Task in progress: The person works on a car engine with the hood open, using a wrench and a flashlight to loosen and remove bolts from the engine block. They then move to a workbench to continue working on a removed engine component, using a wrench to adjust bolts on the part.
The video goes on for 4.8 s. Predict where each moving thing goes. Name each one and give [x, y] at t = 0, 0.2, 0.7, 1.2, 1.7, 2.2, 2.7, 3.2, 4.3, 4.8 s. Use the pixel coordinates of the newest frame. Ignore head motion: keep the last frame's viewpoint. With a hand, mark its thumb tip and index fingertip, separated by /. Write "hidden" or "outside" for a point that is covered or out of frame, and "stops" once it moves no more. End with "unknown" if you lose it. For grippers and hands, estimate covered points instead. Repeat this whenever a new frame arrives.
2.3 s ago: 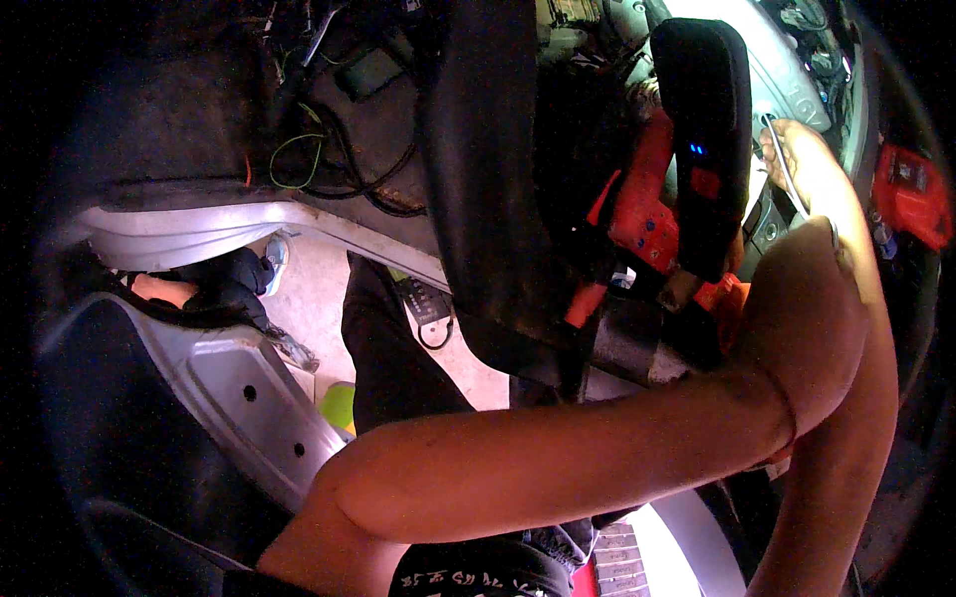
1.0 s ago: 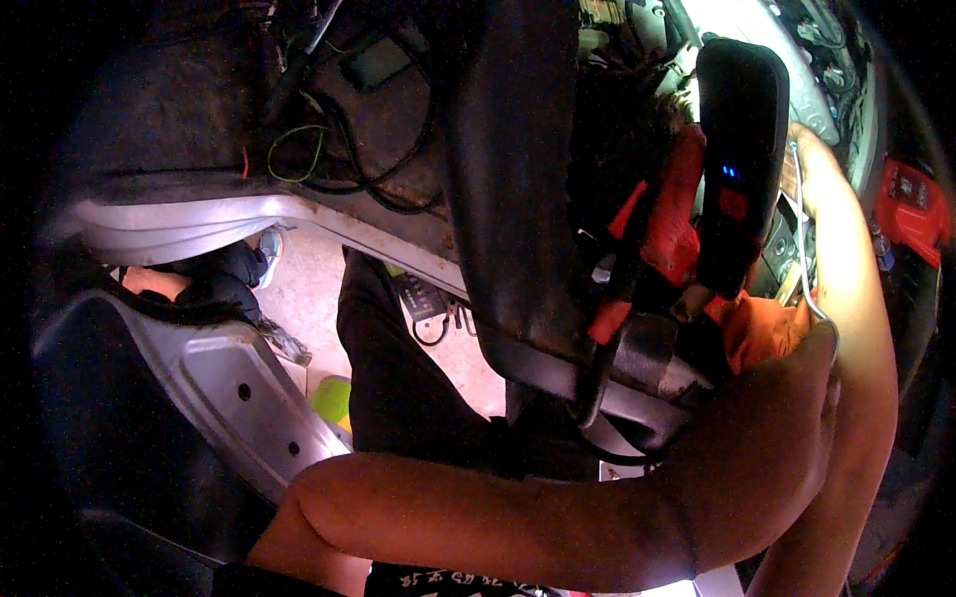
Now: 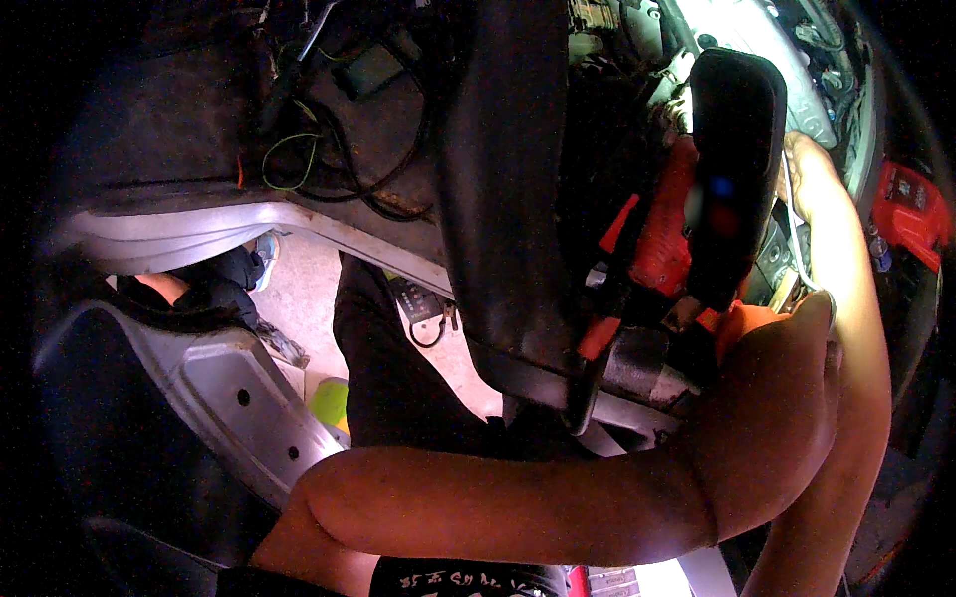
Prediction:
bent white wire: [793, 231] [791, 239] [791, 241] [793, 190] [817, 172] [838, 156] [818, 199] [839, 219] [840, 239] [827, 207]
left hand: [832, 340]/[820, 338] [824, 353]/[813, 350] [817, 357]/[807, 350] [815, 263]/[806, 256] [838, 183]/[823, 161] [818, 243]/[802, 226] [808, 319]/[808, 287] [808, 339]/[810, 297] [808, 376]/[819, 300] [831, 229]/[807, 211]
right hand: [784, 133]/[768, 143] [783, 130]/[767, 141] [780, 128]/[765, 142] [775, 123]/[760, 132] [753, 108]/[742, 119] [760, 120]/[753, 131] [755, 144]/[744, 141] [759, 146]/[746, 138] [757, 148]/[738, 135] [741, 140]/[729, 124]

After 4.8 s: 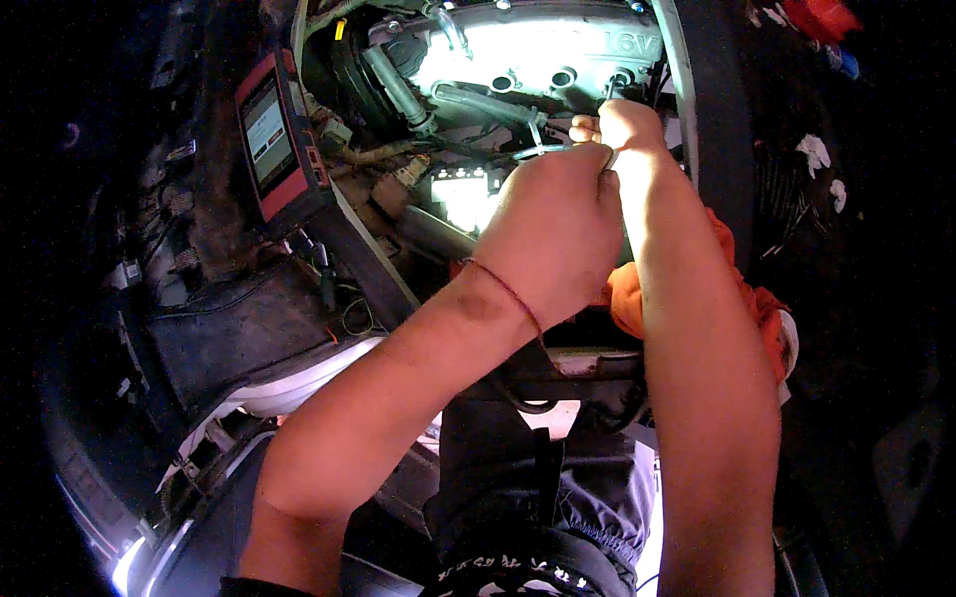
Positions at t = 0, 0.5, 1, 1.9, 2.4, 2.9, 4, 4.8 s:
bent white wire: [609, 155] [601, 175] [603, 200] [605, 198] [605, 154] [607, 176] [608, 189] [608, 186]
left hand: [613, 177]/[605, 172] [608, 249]/[605, 229] [608, 294]/[600, 244] [619, 290]/[611, 246] [606, 174]/[599, 176] [625, 272]/[617, 230] [617, 320]/[608, 260] [611, 337]/[606, 273]
right hand: [604, 113]/[589, 108] [603, 104]/[591, 105] [605, 104]/[593, 107] [619, 109]/[609, 107] [607, 106]/[596, 101] [610, 109]/[599, 104] [634, 94]/[623, 98] [620, 78]/[618, 87]

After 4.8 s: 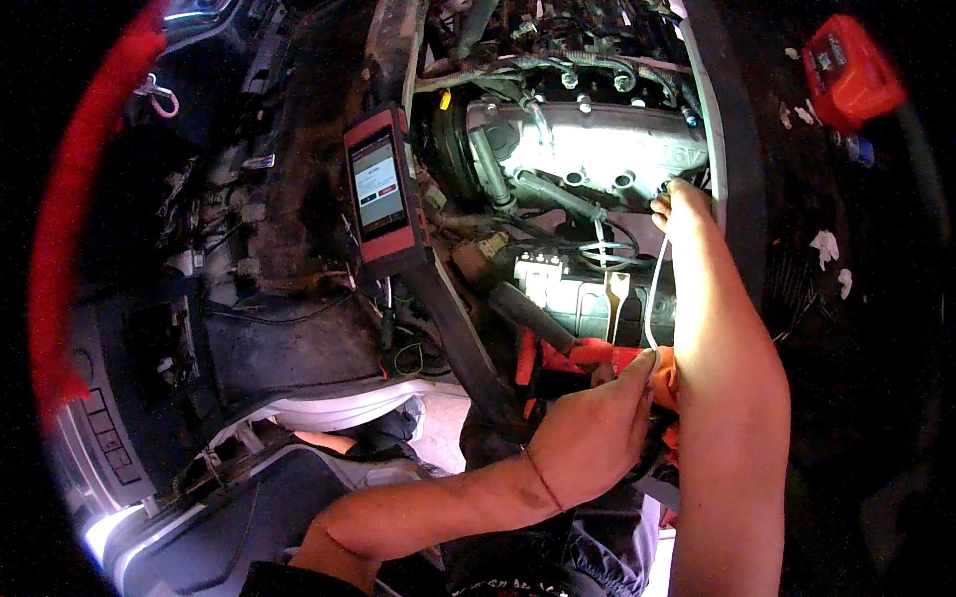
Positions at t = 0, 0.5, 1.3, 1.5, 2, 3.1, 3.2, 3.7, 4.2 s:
bent white wire: [654, 287] [660, 273] [658, 271] [658, 275] [655, 279] [521, 362] [414, 329] [320, 199] [341, 227]
spark plug: hidden hidden hidden hidden hidden [694, 173] [676, 179] [458, 528] hidden
left hand: [643, 401]/[644, 353] [658, 383]/[656, 339] [655, 384]/[653, 336] [655, 392]/[652, 345] [652, 398]/[650, 349] [382, 496]/[380, 449] [321, 460]/[326, 426] [296, 243]/[287, 239] unknown
right hand: [668, 178]/[665, 185] [679, 191]/[669, 191] [679, 185]/[668, 186] [680, 179]/[670, 186] [668, 176]/[666, 186] [701, 188]/[685, 198] [701, 217]/[672, 202] [508, 559]/[482, 573] unknown

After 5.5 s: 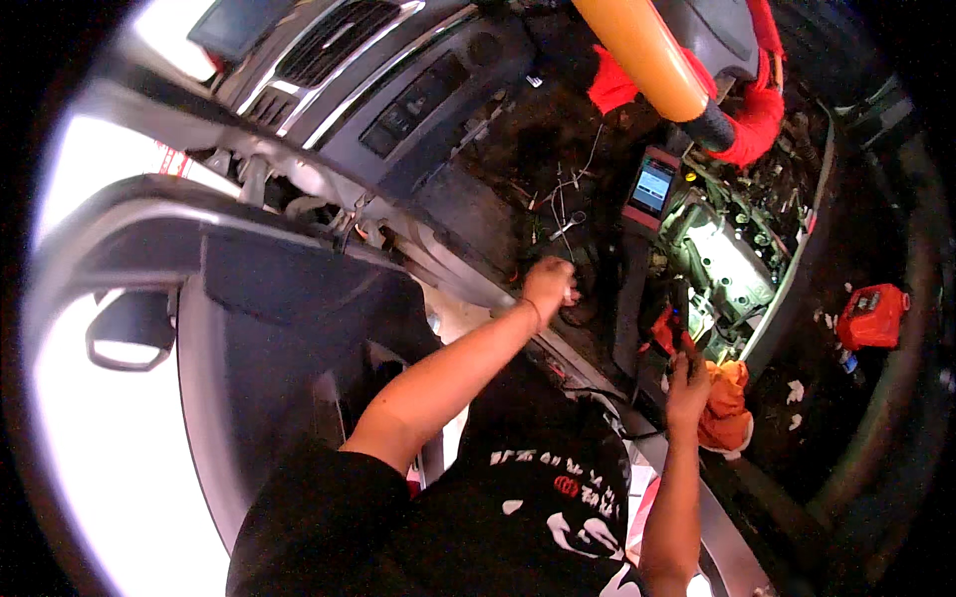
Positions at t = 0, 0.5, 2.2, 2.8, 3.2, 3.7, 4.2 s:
spark plug: [568, 293] [512, 205] hidden [532, 250] [645, 411] [549, 413] [484, 502]
left hand: [572, 262]/[574, 270] [517, 193]/[508, 186] [542, 233]/[536, 227] [534, 233]/[529, 237] [635, 392]/[636, 387] [544, 392]/[548, 398] [499, 504]/[497, 504]
right hand: [683, 357]/[685, 351] [691, 396]/[694, 391] [688, 415]/[697, 407] [704, 387]/[709, 383] [710, 207]/[689, 198] [590, 366]/[591, 358] [562, 212]/[575, 209]

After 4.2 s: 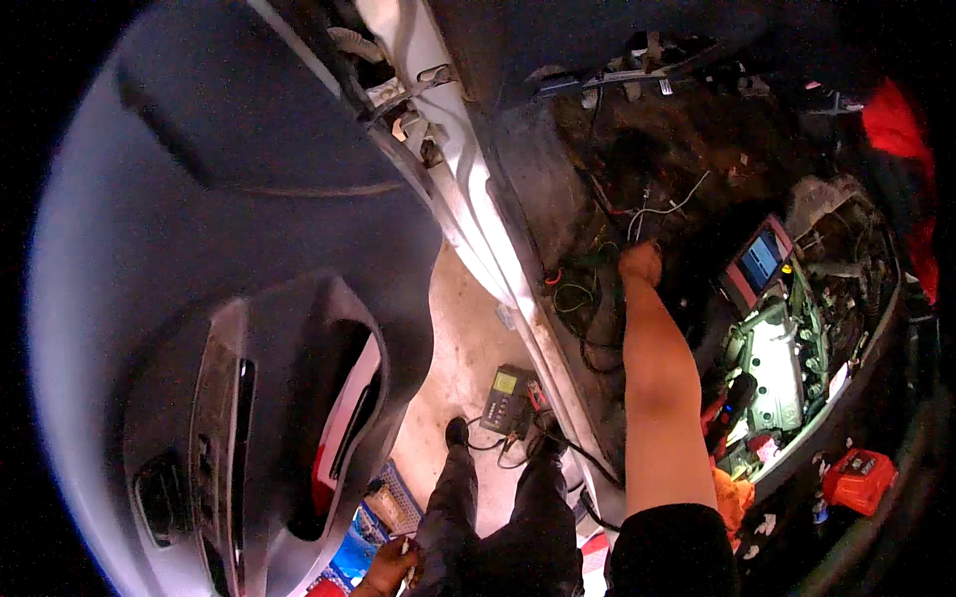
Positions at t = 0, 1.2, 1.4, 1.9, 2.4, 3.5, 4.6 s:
bent white wire: [657, 210] [657, 210] [658, 213] [715, 239] outside hidden outside
chrome socket with extension bar: hidden [483, 475] [448, 537] [421, 548] [371, 572] [203, 589] outside
black-handled ratchet wrench: hidden [623, 255] [634, 252] [630, 373] outside hidden outside
left hand: [424, 556]/[421, 553] [479, 506]/[461, 501] [460, 556]/[447, 544] [419, 571]/[408, 555] [371, 587]/[363, 575] [222, 595]/[219, 591] outside
right hand: [627, 245]/[640, 249] [629, 259]/[639, 268] [626, 249]/[643, 257] [660, 302]/[668, 312] [516, 584]/[535, 580] [553, 565]/[569, 554] outside

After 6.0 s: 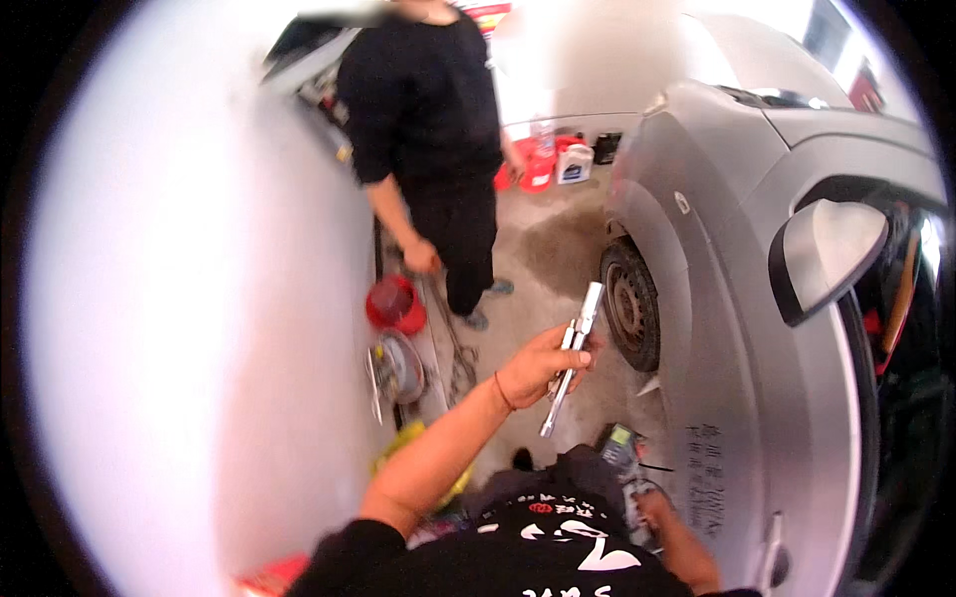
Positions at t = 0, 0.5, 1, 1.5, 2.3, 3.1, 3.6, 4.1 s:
bent white wire: hidden [572, 252] [593, 100] [684, 77] [789, 116] [841, 184] [862, 221] [897, 259]
chrome socket with extension bar: [574, 355] [541, 232] [550, 146] [621, 98] [744, 107] [828, 174] [846, 203] [861, 210]
black-handled ratchet wrench: [642, 515] [603, 287] [601, 125] [668, 86] [773, 115] [822, 190] [860, 219] [892, 251]
left hand: [589, 357]/[598, 347] [550, 224]/[548, 230] [556, 144]/[553, 148] [626, 98]/[624, 101] [745, 107]/[743, 109] [825, 168]/[822, 171] [848, 204]/[846, 204] [861, 212]/[860, 210]
right hand: [629, 500]/[634, 501] [593, 268]/[601, 278] [599, 113]/[600, 119] [675, 81]/[677, 84] [784, 117]/[782, 118] [832, 199]/[831, 197] [863, 223]/[862, 224] [895, 256]/[894, 257]

